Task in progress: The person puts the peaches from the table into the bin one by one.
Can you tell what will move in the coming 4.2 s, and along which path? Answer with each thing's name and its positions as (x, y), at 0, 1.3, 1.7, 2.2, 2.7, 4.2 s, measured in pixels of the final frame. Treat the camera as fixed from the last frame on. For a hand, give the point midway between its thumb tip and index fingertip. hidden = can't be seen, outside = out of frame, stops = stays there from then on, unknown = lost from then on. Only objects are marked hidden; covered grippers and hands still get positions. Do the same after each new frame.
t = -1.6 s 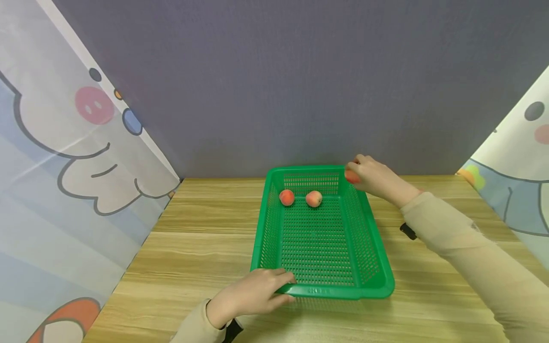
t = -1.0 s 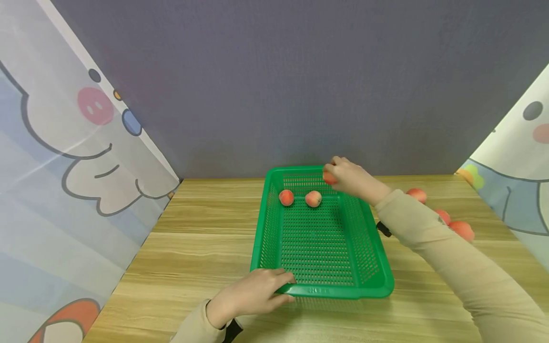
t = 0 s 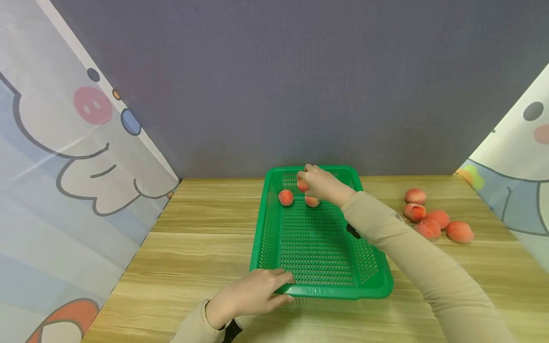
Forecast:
red-orange peach: (304, 185) (288, 209) (286, 212) stops
right hand: (302, 188) (285, 211) (282, 214) (280, 219) (280, 220) (279, 214)

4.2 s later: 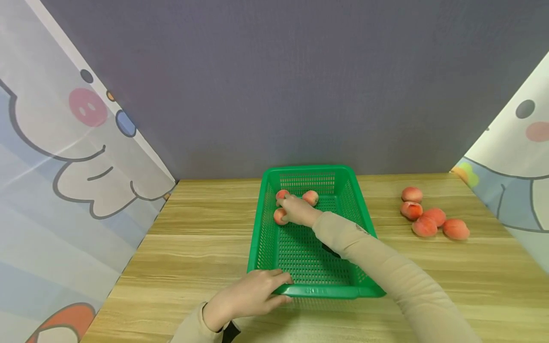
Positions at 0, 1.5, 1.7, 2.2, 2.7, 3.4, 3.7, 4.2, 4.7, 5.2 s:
right hand: (277, 214) (299, 201) (303, 200) (321, 194) (347, 186) (386, 184) (397, 188) (414, 199) (424, 208) (426, 221)

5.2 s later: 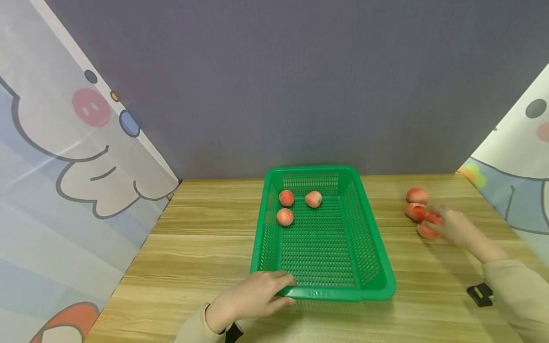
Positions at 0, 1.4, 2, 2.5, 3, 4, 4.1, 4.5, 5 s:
red-orange peach: (429, 228) (428, 227) (426, 229) (423, 223) (412, 207) (383, 185) (380, 183) (364, 179) (344, 177)
right hand: (431, 223) (442, 229) (448, 225) (428, 222) (414, 208) (381, 185) (379, 184) (363, 180) (342, 178)

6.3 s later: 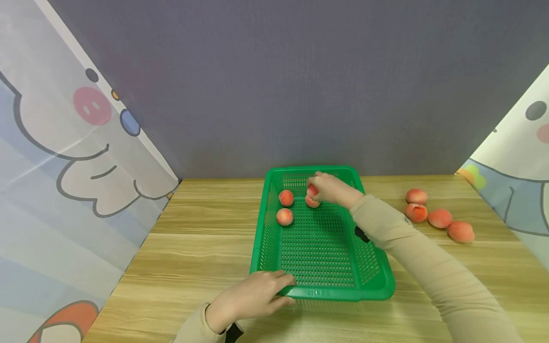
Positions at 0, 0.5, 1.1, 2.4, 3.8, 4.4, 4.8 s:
red-orange peach: (314, 191) (312, 198) (311, 206) (313, 215) (320, 213) stops
right hand: (311, 194) (309, 202) (311, 210) (311, 217) (308, 216) (310, 203) (314, 195)

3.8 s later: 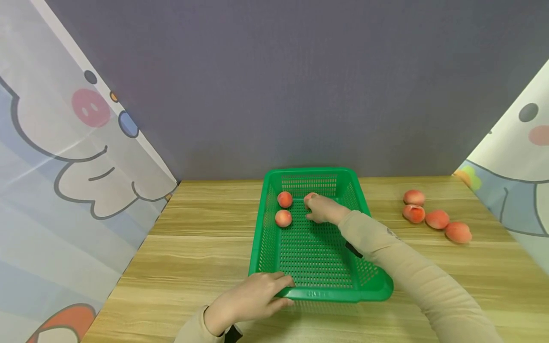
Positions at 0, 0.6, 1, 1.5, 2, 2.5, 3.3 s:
right hand: (306, 217) (308, 204) (312, 197) (324, 190) (344, 185) (368, 183) (400, 192)

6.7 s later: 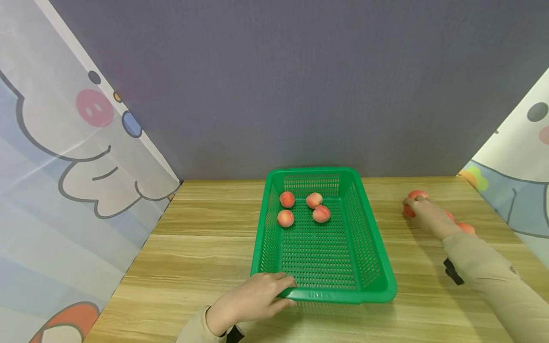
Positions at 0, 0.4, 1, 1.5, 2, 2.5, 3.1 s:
red-orange peach: hidden (407, 206) (402, 202) (396, 194) (384, 188) (365, 184) (339, 184)

